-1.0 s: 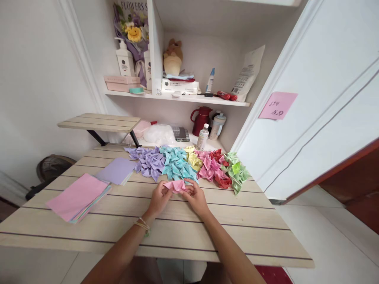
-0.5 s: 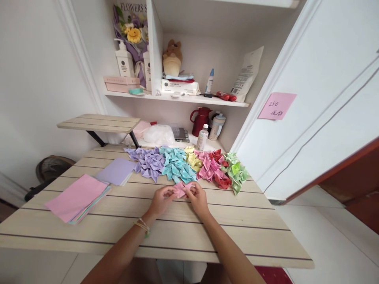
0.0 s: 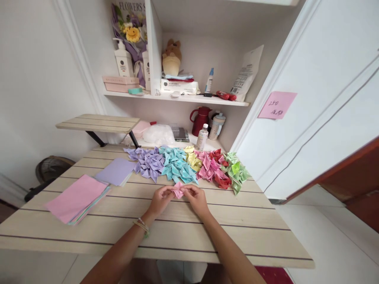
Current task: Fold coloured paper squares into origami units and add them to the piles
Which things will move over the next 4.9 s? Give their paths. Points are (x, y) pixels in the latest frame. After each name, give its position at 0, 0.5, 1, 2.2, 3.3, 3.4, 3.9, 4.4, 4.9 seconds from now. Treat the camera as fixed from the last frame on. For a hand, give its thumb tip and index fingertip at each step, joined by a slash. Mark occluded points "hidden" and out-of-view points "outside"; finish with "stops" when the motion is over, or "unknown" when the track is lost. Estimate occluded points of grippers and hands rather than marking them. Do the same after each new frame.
pink folded paper origami unit: (178, 190) (175, 193) (176, 193) (180, 193) (177, 195) (177, 196) (174, 198) (174, 195) (178, 190)
left hand: (176, 195)/(177, 191) (173, 192)/(174, 191) (175, 191)/(173, 188) (179, 197)/(178, 192) (177, 194)/(179, 196) (177, 194)/(179, 196) (174, 189)/(175, 193) (171, 187)/(171, 189) (176, 190)/(173, 186)
right hand: (183, 190)/(181, 189) (180, 196)/(178, 193) (181, 193)/(178, 191) (184, 194)/(179, 190) (182, 196)/(179, 193) (181, 197)/(178, 196) (178, 199)/(177, 200) (173, 205)/(175, 198) (180, 192)/(184, 190)

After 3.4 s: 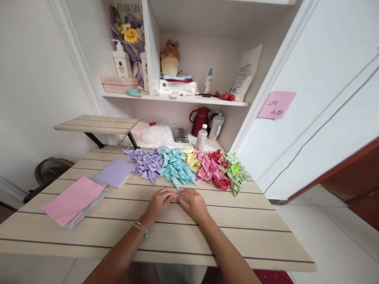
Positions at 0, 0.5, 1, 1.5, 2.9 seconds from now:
left hand: (175, 196)/(178, 198) (173, 191)/(174, 195) (169, 189)/(170, 190) (174, 192)/(171, 187) (172, 190)/(173, 191)
right hand: (180, 199)/(177, 198) (176, 201)/(175, 201) (171, 207)/(174, 200) (179, 193)/(182, 191) (102, 215)/(93, 208)

